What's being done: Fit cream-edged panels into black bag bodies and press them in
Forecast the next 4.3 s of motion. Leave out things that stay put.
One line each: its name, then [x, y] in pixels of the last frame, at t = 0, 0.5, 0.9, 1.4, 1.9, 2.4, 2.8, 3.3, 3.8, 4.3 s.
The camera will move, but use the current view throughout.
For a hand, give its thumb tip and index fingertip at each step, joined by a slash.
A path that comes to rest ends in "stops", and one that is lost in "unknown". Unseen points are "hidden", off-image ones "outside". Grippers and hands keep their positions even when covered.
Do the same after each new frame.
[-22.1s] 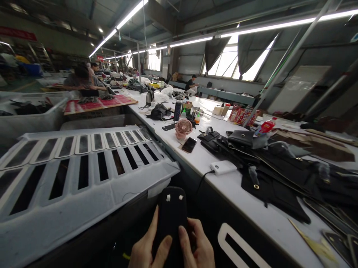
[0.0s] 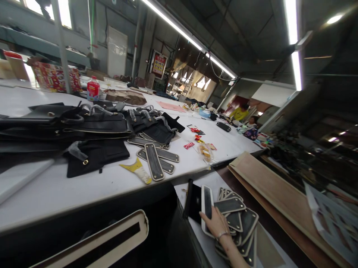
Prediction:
black bag body with cream slotted rim: [96, 247] [96, 247] [96, 247] [97, 267] [97, 266] outside outside [96, 267] [99, 265] outside
cream-edged panel with black divider: [206, 209] [209, 208] [205, 194] [121, 198] [108, 214] [96, 233] [97, 231] [100, 220] [97, 220] [86, 221]
right hand: [202, 212]/[211, 206] [205, 195]/[211, 192] [201, 184]/[213, 173] [114, 215]/[132, 175] [107, 227]/[113, 193] [103, 238]/[79, 230] [99, 238]/[76, 230] [102, 226]/[87, 211] [101, 227]/[80, 216] [90, 229]/[70, 214]

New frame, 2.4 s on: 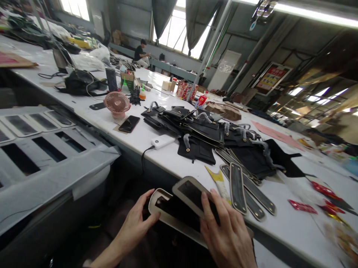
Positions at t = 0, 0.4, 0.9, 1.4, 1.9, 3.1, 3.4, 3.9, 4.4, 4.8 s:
cream-edged panel with black divider: [208, 208] [205, 207] [205, 201] [204, 199] [198, 193] [200, 199] [200, 203] [187, 210] [181, 215] [182, 213]
left hand: [158, 211]/[155, 191] [156, 212]/[156, 190] [159, 208]/[164, 197] [158, 208]/[169, 196] [159, 201]/[160, 200] [166, 205]/[166, 206] [154, 187]/[154, 187] [151, 189]/[157, 195] unknown
right hand: [208, 217]/[203, 197] [202, 213]/[196, 194] [201, 205]/[203, 187] [201, 205]/[200, 187] [195, 199]/[195, 181] [198, 205]/[194, 184] [199, 209]/[194, 190] [191, 220]/[179, 194] [186, 225]/[173, 204] [180, 216]/[174, 199]

